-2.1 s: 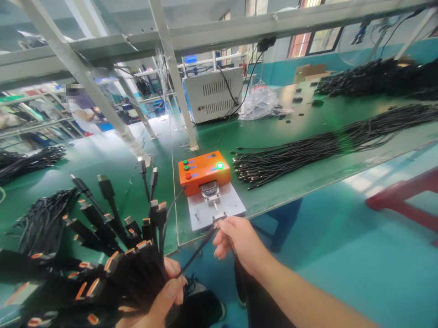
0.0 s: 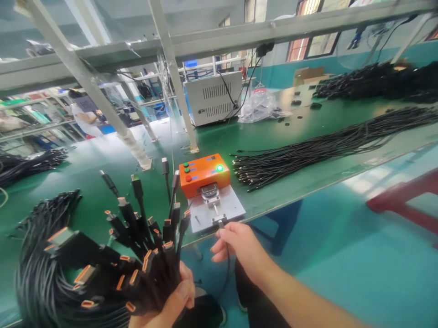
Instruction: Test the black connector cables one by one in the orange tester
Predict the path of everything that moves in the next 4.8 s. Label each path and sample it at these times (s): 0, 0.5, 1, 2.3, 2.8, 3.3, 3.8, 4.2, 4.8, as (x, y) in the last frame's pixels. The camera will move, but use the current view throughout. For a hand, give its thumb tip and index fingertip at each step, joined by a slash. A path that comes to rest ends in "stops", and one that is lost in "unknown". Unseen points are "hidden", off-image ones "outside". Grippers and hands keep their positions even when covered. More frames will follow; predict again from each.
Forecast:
bundle of black connector cables: (144, 269) (139, 265) (132, 265) hidden hidden (144, 256) (156, 259) (149, 254) (137, 277)
black connector cable: (227, 244) (226, 241) (230, 260) hidden hidden hidden hidden hidden hidden
black connector cable: hidden hidden hidden (228, 244) (226, 242) (233, 255) (252, 265) hidden hidden
black connector cable: hidden hidden hidden hidden hidden hidden hidden (208, 257) (225, 244)
left hand: (190, 272)/(185, 275) (183, 270)/(182, 260) (179, 275)/(174, 266) unknown
right hand: (220, 230)/(219, 237) (218, 226)/(217, 233) (230, 252)/(232, 262) (216, 229)/(217, 237) (215, 226)/(215, 233) (225, 252)/(226, 261) (241, 260)/(256, 273) (208, 245)/(205, 251) (218, 230)/(222, 238)

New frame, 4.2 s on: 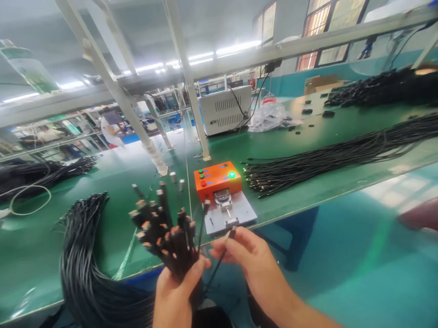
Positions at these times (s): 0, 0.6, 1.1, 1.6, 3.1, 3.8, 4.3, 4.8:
bundle of black connector cables: (173, 246) (164, 264) (168, 259) hidden (176, 246) (174, 247) (176, 247) (174, 251)
black connector cable: (224, 251) (238, 244) (238, 242) (237, 241) hidden hidden hidden hidden
left hand: (203, 262)/(200, 258) (200, 251)/(203, 270) (210, 256)/(205, 268) unknown
right hand: (225, 240)/(222, 246) (232, 231)/(236, 239) (231, 228)/(235, 235) (230, 227)/(235, 234) (236, 229)/(231, 236) (237, 230)/(231, 237) (235, 227)/(229, 234) (235, 227)/(229, 233)

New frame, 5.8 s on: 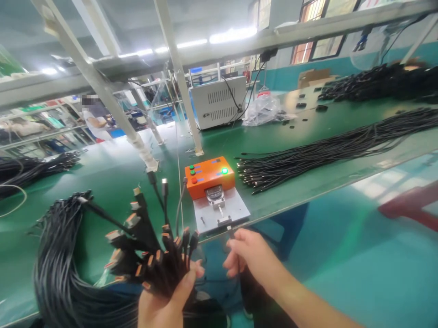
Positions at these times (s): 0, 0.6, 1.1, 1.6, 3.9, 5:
bundle of black connector cables: (161, 264) (160, 263) (159, 259) (168, 253) (173, 251) (176, 254)
left hand: (193, 267)/(191, 263) (195, 260)/(191, 262) (194, 259)/(192, 257) (197, 265)/(191, 257) (201, 266)/(197, 264) (203, 261)/(198, 259)
right hand: (230, 238)/(233, 247) (226, 232)/(229, 240) (226, 230)/(228, 236) (240, 247)/(250, 256) (242, 250)/(253, 264) (223, 224)/(223, 239)

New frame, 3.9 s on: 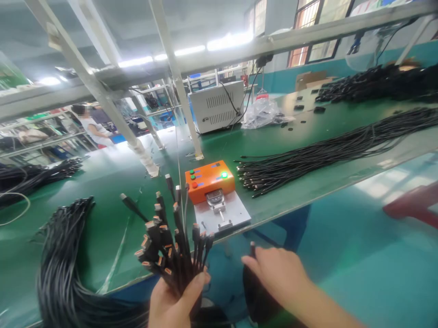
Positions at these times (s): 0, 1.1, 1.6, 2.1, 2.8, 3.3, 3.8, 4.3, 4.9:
bundle of black connector cables: (174, 257) (178, 260) hidden hidden (192, 256) (200, 256) (172, 254) (174, 254) (170, 256)
black connector cable: hidden (232, 246) (231, 243) (241, 258) hidden hidden hidden hidden hidden
black connector cable: hidden hidden hidden hidden (244, 261) (236, 245) (235, 247) (234, 246) (232, 245)
right hand: (244, 255)/(255, 269) (224, 229)/(224, 244) (223, 226)/(223, 241) (236, 249)/(236, 266) (244, 251)/(243, 228) (236, 236)/(233, 242) (227, 236)/(226, 245) (225, 235)/(225, 244) (224, 231)/(224, 241)

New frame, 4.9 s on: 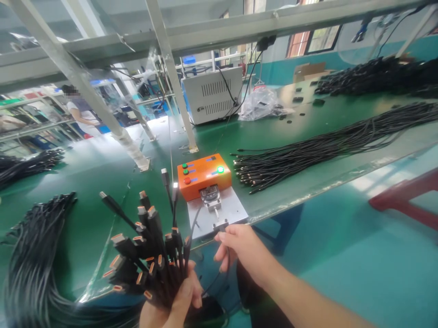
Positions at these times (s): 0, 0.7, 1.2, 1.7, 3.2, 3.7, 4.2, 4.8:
bundle of black connector cables: (156, 266) (160, 269) (181, 265) (163, 265) (166, 276) (158, 278) (174, 266) (166, 259)
black connector cable: hidden hidden (224, 220) (252, 224) (231, 251) (229, 250) (250, 246) hidden
left hand: (188, 271)/(191, 263) (191, 277)/(188, 266) (205, 290)/(208, 289) (194, 287)/(193, 281) (198, 295)/(198, 296) (191, 287)/(193, 280) (200, 283)/(198, 281) (194, 280)/(197, 283)
right hand: (219, 232)/(218, 243) (225, 246)/(228, 258) (235, 203)/(223, 212) (257, 204)/(243, 200) (221, 234)/(218, 240) (219, 233)/(217, 239) (244, 249)/(251, 255) (232, 235)/(231, 246)

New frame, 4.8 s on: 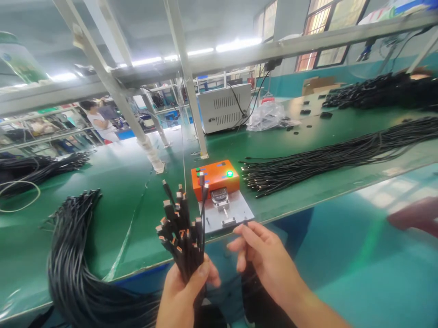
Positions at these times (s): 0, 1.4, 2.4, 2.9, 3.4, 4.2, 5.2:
bundle of black connector cables: (185, 241) (190, 250) (182, 254) (184, 253) (185, 252) (181, 251) (180, 244)
black connector cable: (246, 241) (236, 243) hidden hidden hidden hidden hidden
black connector cable: hidden hidden (250, 232) (237, 245) (237, 241) (237, 245) hidden
left hand: (208, 260)/(209, 264) (210, 265)/(213, 267) (207, 269)/(210, 269) (207, 264)/(208, 271) (204, 261)/(208, 271) (204, 261)/(203, 258) (206, 257)/(207, 264)
right hand: (240, 226)/(238, 236) (227, 226)/(230, 236) (244, 217)/(238, 221) (231, 230)/(226, 238) (231, 229)/(225, 233) (231, 233)/(227, 240) (241, 226)/(233, 234)

